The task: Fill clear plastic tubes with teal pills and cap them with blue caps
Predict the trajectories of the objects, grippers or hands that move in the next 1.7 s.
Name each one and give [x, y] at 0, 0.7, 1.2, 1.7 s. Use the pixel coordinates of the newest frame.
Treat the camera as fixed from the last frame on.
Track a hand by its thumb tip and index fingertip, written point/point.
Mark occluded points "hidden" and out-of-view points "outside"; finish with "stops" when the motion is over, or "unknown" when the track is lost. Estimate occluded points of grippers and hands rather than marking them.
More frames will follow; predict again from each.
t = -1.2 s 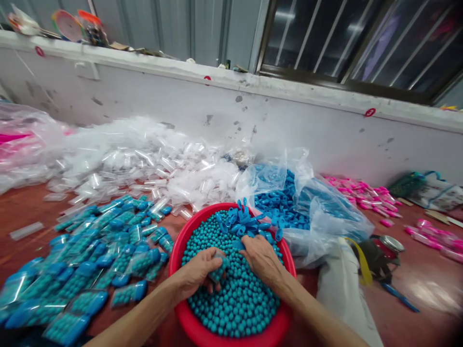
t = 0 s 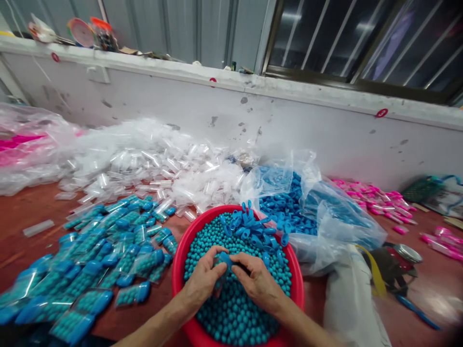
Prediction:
left hand: [229, 260]/[227, 254] [233, 262]/[233, 245] [237, 261]/[237, 255] [139, 243]/[136, 228]
right hand: [235, 268]/[225, 265] [220, 306]/[228, 242] [218, 295]/[225, 246] [234, 275]/[230, 252]

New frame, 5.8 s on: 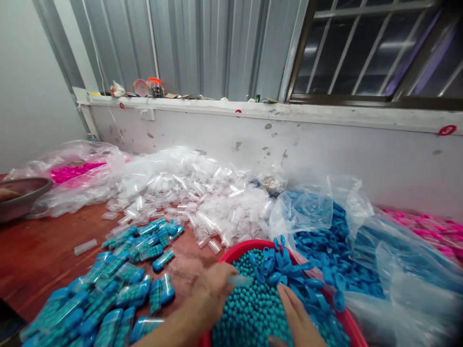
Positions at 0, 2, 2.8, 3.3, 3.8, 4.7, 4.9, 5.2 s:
bunch of empty clear tubes: hidden [222, 235] [253, 246] [262, 259] [257, 261] [248, 265] stops
clear plastic tube: hidden hidden [265, 316] [265, 316] [265, 316] [268, 320] [268, 320] [265, 330]
left hand: [228, 283]/[236, 276] [224, 223]/[229, 227] [252, 242]/[251, 231] [262, 280]/[274, 262] unknown

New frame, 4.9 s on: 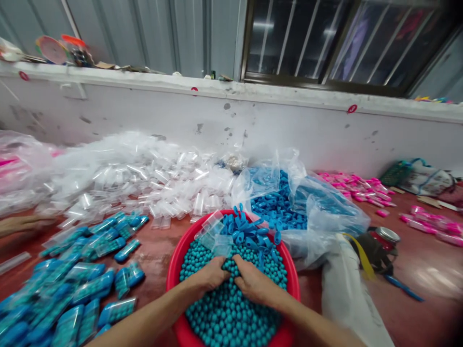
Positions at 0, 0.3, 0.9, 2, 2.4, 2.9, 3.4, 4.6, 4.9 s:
clear plastic tube: [229, 267] [224, 273] [222, 275] [219, 278] [220, 280] [224, 278] stops
blue cap: hidden hidden [243, 253] [241, 257] [238, 262] [232, 264] [231, 263] [226, 256] [225, 261]
left hand: [235, 278]/[237, 274] [235, 271]/[236, 267] [233, 270]/[227, 268] [230, 268]/[227, 271] [232, 270]/[227, 272] [231, 270]/[232, 267] [232, 268]/[231, 254] [228, 266]/[229, 249] [230, 267]/[232, 258]
right hand: [237, 278]/[228, 269] [256, 268]/[244, 258] [256, 261]/[247, 257] [251, 266]/[243, 262] [249, 269]/[238, 263] [240, 271]/[231, 270] [237, 270]/[234, 280] [218, 302]/[224, 249] [218, 297]/[222, 254]

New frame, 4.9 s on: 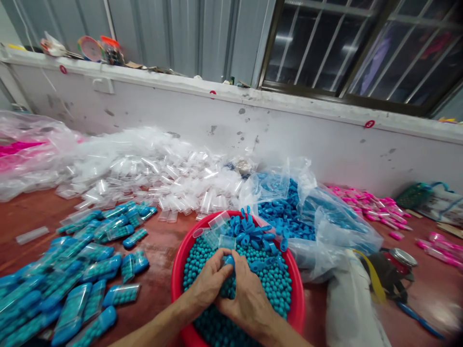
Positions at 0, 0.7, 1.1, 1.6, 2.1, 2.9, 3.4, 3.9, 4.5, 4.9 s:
clear plastic tube: [229, 276] [185, 260] [166, 254] stops
blue cap: [229, 260] [156, 248] [162, 250] stops
clear plastic tube: [227, 242] [227, 243] [222, 248] [222, 268] [226, 269] [232, 270] [231, 274] stops
left hand: [235, 265]/[238, 257] [158, 238]/[157, 226] [202, 253]/[204, 245] [223, 276]/[225, 277] [245, 277]/[239, 276] [242, 267]/[239, 269] [240, 266]/[238, 254] [240, 269]/[239, 254] [240, 265]/[237, 254] [241, 269]/[240, 258]
right hand: [220, 294]/[228, 252] [238, 254]/[231, 250] [232, 262]/[224, 251] [242, 269]/[239, 276] [253, 284]/[242, 281] [245, 259]/[242, 264] [244, 259]/[246, 272] [241, 260]/[242, 272] [242, 263]/[240, 277] [248, 263]/[244, 251]

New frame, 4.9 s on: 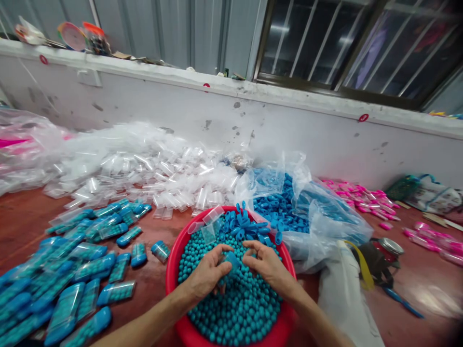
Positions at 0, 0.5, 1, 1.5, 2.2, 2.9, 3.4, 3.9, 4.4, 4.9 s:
clear plastic tube: [226, 271] [228, 269] [226, 272] [193, 274] [140, 277] stops
blue cap: [232, 260] [229, 253] [226, 255] [197, 263] [149, 278] stops
clear plastic tube: hidden hidden hidden [214, 257] [223, 257] [226, 261] [229, 265] [223, 266] [222, 266] [226, 270]
left hand: [236, 263]/[235, 253] [235, 260]/[235, 249] [233, 258]/[234, 254] [154, 233]/[155, 220] [222, 261]/[218, 256] [244, 263]/[240, 262] [240, 259]/[232, 262] [231, 254]/[226, 261] [228, 259]/[228, 257] [232, 270]/[233, 248]
right hand: [243, 258]/[240, 246] [218, 288]/[226, 247] [217, 287]/[224, 249] [236, 261]/[229, 258] [226, 269]/[224, 274] [261, 250]/[257, 251] [260, 252]/[253, 251] [242, 264]/[233, 254] [234, 254]/[233, 261] [238, 263]/[239, 272]

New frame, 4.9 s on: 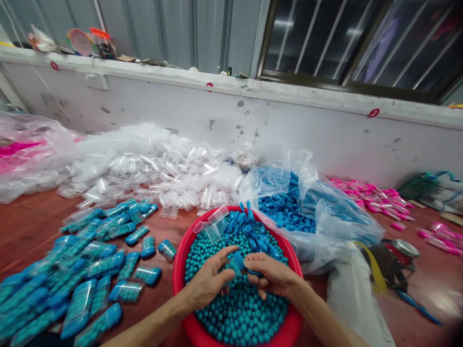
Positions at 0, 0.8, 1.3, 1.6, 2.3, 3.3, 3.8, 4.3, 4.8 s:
clear plastic tube: [231, 270] [227, 268] [227, 266] [224, 263] [217, 267] [218, 270] [219, 270] [220, 278] [222, 279]
blue cap: [239, 261] [232, 259] [232, 256] [229, 254] [219, 255] [221, 259] stops
left hand: [237, 270]/[238, 247] [229, 268]/[234, 252] [228, 269]/[232, 247] [230, 267]/[229, 244] [226, 259]/[224, 249] [226, 261]/[224, 256] [224, 262]/[222, 252] [225, 263]/[226, 252] [226, 268]/[225, 247]
right hand: [243, 263]/[244, 272] [235, 266]/[237, 270] [236, 259]/[235, 269] [234, 253]/[227, 259] [230, 261]/[225, 272] [230, 272]/[224, 279] [224, 264]/[217, 253] [210, 297]/[216, 251] [210, 305]/[220, 251]

